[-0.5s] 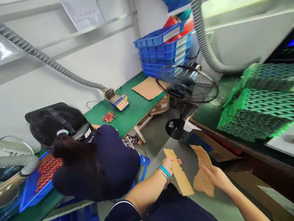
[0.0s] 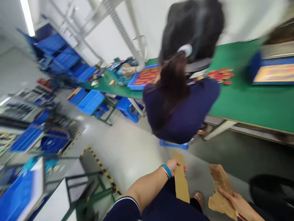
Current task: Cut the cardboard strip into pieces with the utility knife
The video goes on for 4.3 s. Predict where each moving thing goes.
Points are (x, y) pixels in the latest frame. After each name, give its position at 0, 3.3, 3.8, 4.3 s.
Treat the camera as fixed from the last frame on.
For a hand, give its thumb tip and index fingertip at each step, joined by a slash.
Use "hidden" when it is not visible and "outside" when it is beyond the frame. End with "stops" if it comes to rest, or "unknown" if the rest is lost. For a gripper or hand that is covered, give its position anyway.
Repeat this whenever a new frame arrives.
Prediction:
straight cardboard strip: (181, 178) (100, 111) (112, 170) outside
left hand: (166, 164)/(172, 165) (92, 102)/(92, 103) (115, 147)/(122, 145) outside

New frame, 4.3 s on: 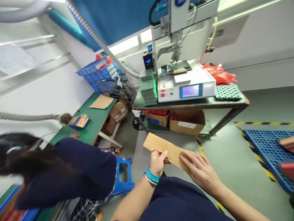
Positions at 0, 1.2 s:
straight cardboard strip: (168, 151) (203, 77)
left hand: (156, 149)/(155, 150) (162, 99)/(165, 100)
right hand: (178, 162)/(166, 156) (201, 78)/(199, 82)

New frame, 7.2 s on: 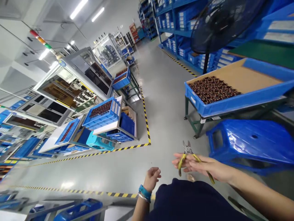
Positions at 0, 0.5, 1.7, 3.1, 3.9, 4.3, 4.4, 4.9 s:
yellow-handled cutting pliers: (190, 157) (155, 113) (146, 67) (138, 50) (138, 42) (138, 41) (137, 40) (136, 39)
left hand: (147, 168)/(146, 169) (132, 107)/(133, 108) (137, 52)/(136, 55) (133, 41)/(132, 44) (132, 35)/(133, 37) (133, 34)/(133, 36) (133, 34)/(133, 35) (131, 34)/(131, 35)
right hand: (176, 162)/(159, 156) (138, 104)/(134, 108) (136, 55)/(134, 61) (133, 43)/(132, 47) (132, 36)/(133, 39) stops

